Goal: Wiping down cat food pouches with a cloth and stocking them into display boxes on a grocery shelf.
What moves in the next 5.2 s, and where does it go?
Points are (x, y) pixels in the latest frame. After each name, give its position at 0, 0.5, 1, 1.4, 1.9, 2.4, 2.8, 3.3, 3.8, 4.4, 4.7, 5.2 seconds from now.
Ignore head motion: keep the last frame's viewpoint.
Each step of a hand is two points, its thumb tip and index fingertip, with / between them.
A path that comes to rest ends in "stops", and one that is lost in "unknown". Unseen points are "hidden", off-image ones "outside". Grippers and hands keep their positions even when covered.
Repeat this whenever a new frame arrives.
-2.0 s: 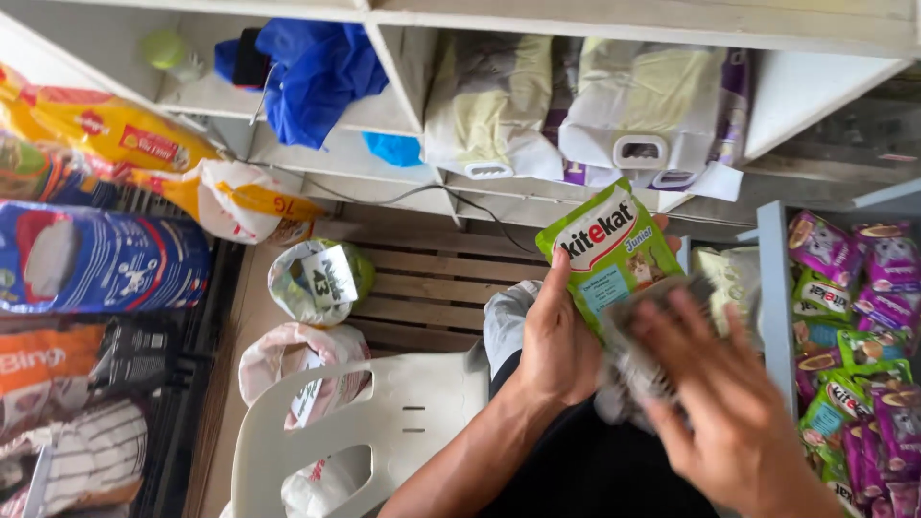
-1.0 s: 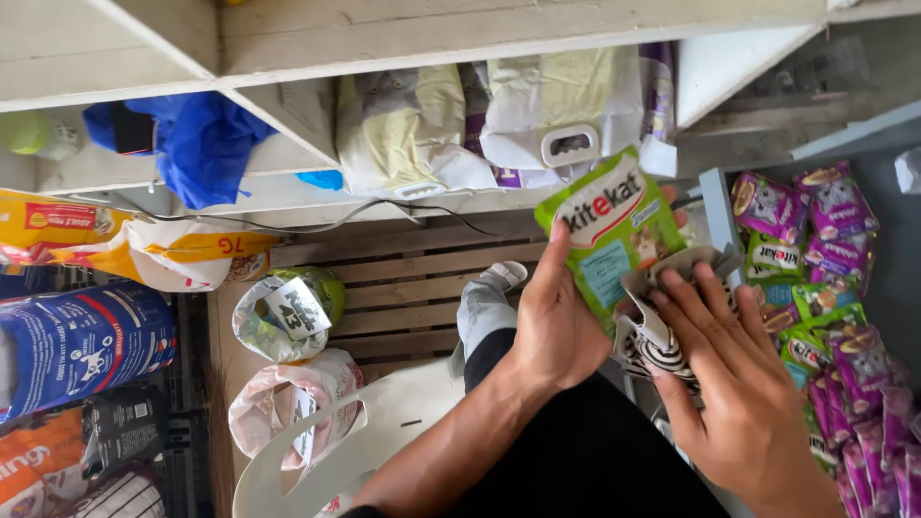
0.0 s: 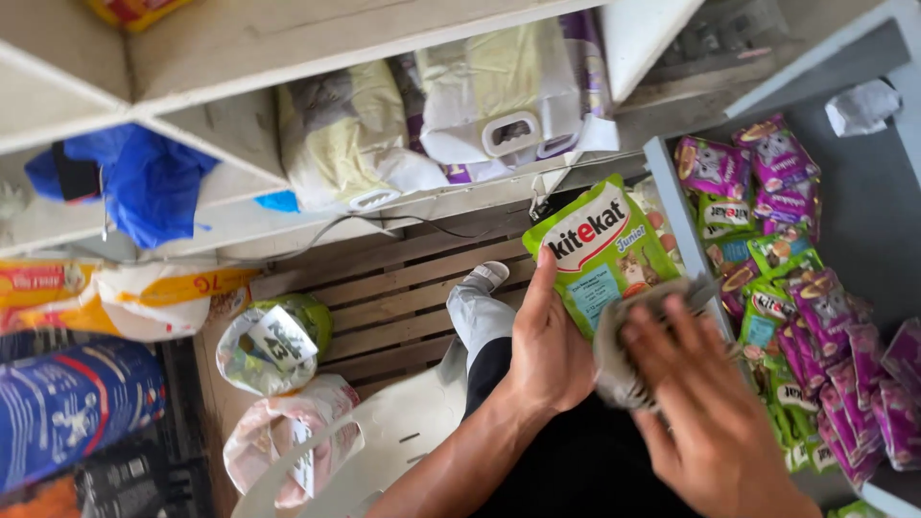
green Kitekat Junior pouch: (604, 259) (657, 127) (815, 163) (816, 181) (790, 222) (801, 223) (803, 214) (782, 220) (780, 207) (789, 225) (798, 227) (794, 215)
striped gray cloth: (648, 342) (678, 229) (710, 236) (786, 296) (729, 206) (751, 218) (737, 195) (751, 219) (756, 205) (714, 203) (716, 202) (754, 207)
left hand: (544, 253)/(609, 227) (613, 92)/(700, 98) (804, 93)/(858, 156) (835, 121)/(867, 195) (792, 102)/(793, 208) (781, 98)/(789, 226) (791, 94)/(803, 216) (782, 107)/(791, 231) (791, 123)/(801, 239) (789, 115)/(796, 231) (788, 120)/(794, 232) (778, 140)/(792, 233)
right hand: (635, 404)/(626, 337) (638, 287)/(659, 209) (638, 250)/(720, 196) (697, 292)/(804, 271) (672, 176)/(754, 162) (677, 193)/(784, 179) (677, 178)/(784, 154) (674, 201)/(805, 189) (692, 199)/(820, 179) (659, 195)/(770, 169) (660, 196)/(780, 168) (692, 192)/(810, 179)

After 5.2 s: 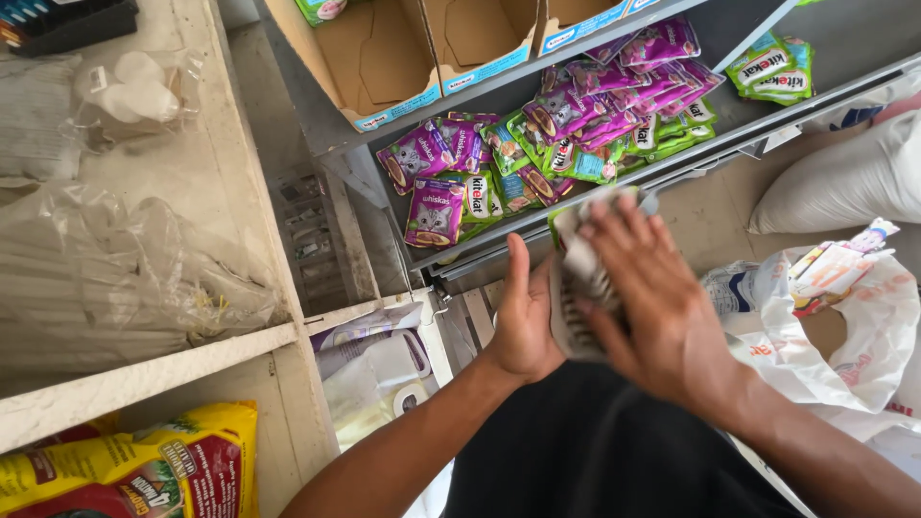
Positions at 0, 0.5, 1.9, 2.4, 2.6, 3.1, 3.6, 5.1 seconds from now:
green Kitekat Junior pouch: (583, 230) (592, 235) (583, 251) (604, 229) (610, 213) (560, 234) (590, 222) (575, 220)
striped gray cloth: (602, 273) (611, 292) (720, 306) (590, 297) (593, 290) (602, 278) (596, 281) (601, 292)
left hand: (514, 243)/(598, 230) (506, 241)/(608, 227) (487, 224)/(603, 189) (500, 231)/(614, 235) (503, 232)/(614, 237) (503, 231)/(610, 231) (506, 231)/(621, 224) (492, 228)/(593, 221)
right hand: (581, 314)/(580, 240) (603, 326)/(597, 248) (680, 344)/(734, 243) (587, 339)/(570, 269) (580, 335)/(571, 260) (593, 312)/(596, 236) (586, 328)/(575, 256) (587, 316)/(587, 246)

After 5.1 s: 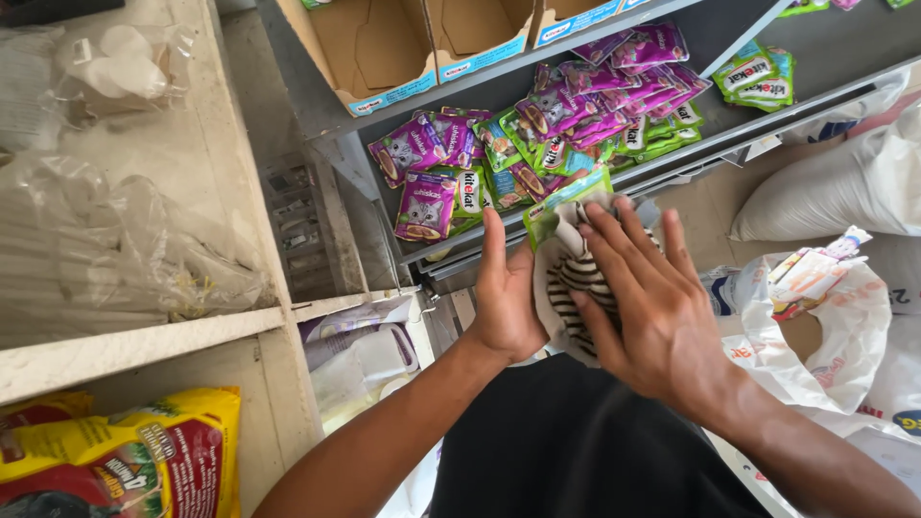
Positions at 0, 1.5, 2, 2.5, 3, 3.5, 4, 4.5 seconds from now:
green Kitekat Junior pouch: (568, 213) (570, 219) (564, 219) (560, 218) (547, 223) (554, 220) (558, 232) (580, 218)
striped gray cloth: (593, 285) (594, 286) (574, 308) (600, 293) (605, 291) (588, 318) (646, 268) (593, 269)
left hand: (485, 219)/(587, 215) (483, 215)/(587, 194) (465, 210)/(587, 178) (453, 210)/(577, 181) (468, 204)/(558, 166) (470, 202)/(562, 167) (486, 200)/(584, 171) (497, 218)/(602, 215)
right hand: (579, 308)/(580, 238) (585, 328)/(572, 254) (582, 351)/(562, 276) (595, 352)/(572, 278) (603, 342)/(588, 270) (585, 365)/(568, 296) (650, 311)/(633, 243) (591, 313)/(578, 231)

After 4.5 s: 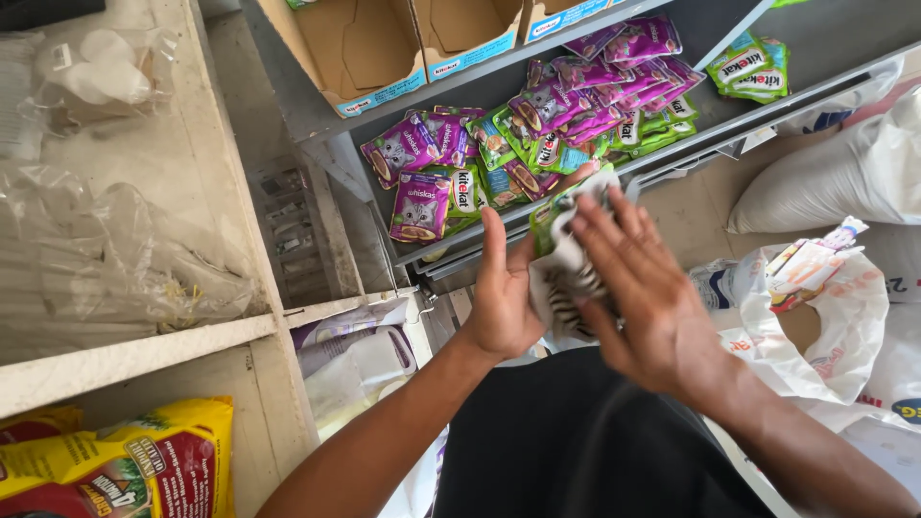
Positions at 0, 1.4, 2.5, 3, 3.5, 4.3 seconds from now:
green Kitekat Junior pouch: (568, 219) (584, 241) (627, 172) (620, 208) (503, 164) outside
striped gray cloth: (583, 270) (737, 204) (722, 221) (656, 137) (594, 152) (442, 112)
left hand: (485, 221)/(591, 215) (529, 210)/(586, 196) (580, 195)/(610, 169) (563, 240)/(586, 181) (499, 165)/(457, 110) outside
right hand: (583, 314)/(567, 233) (763, 227)/(744, 211) (732, 259)/(700, 198) (658, 145)/(644, 140) (569, 164)/(565, 153) (450, 159)/(402, 90)

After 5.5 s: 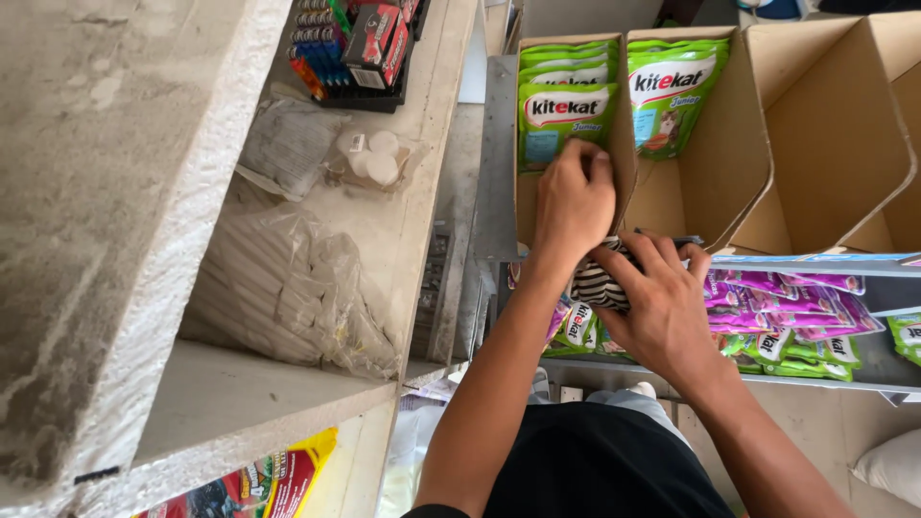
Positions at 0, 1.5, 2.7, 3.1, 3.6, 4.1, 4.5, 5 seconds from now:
green Kitekat Junior pouch: (564, 127) (583, 131) stops
striped gray cloth: (619, 273) (801, 459) outside outside outside outside outside outside
purple Whiskas pouch: (725, 287) (725, 287) (776, 288) (793, 309) (771, 315) (771, 327) (754, 322) (842, 370)
left hand: (602, 156)/(603, 159) (720, 320)/(721, 316) (744, 330)/(742, 298) (763, 354)/(748, 331) (757, 348)/(751, 312) (742, 326)/(757, 310) (733, 318)/(750, 288) (810, 369)/(805, 363)
right hand: (590, 294)/(593, 255) (854, 432)/(842, 435) outside outside outside outside outside outside

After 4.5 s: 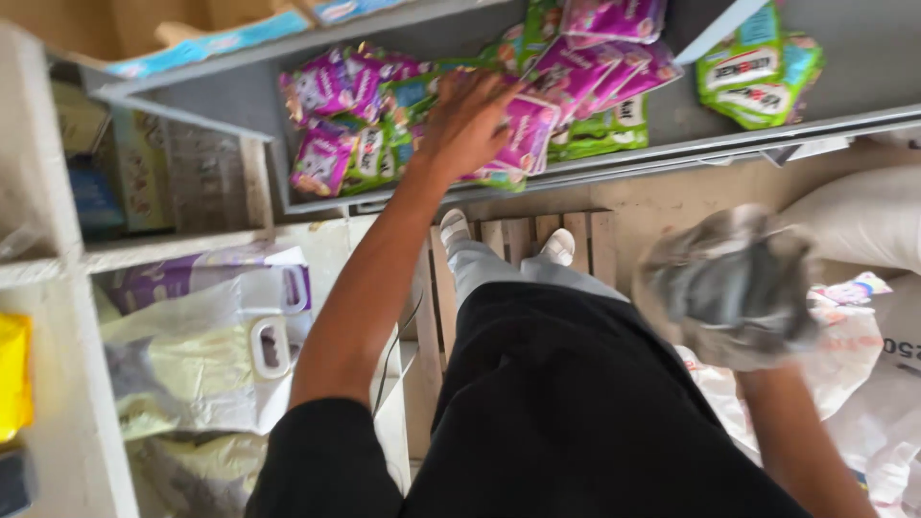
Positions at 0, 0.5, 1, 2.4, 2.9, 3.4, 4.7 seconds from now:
striped gray cloth: (727, 292) (708, 300) (454, 352) (281, 358) (293, 346) (260, 341) (199, 301)
purple Whiskas pouch: (512, 131) (506, 177) (423, 269) hidden hidden hidden (200, 236)
left hand: (508, 131)/(519, 85) (500, 182)/(504, 176) (344, 232)/(441, 228) (199, 281)/(272, 297) (201, 286)/(292, 275) (179, 282)/(256, 270) (168, 245)/(231, 249)
right hand: (757, 270)/(743, 261) (708, 292)/(731, 282) (427, 401)/(433, 294) unknown

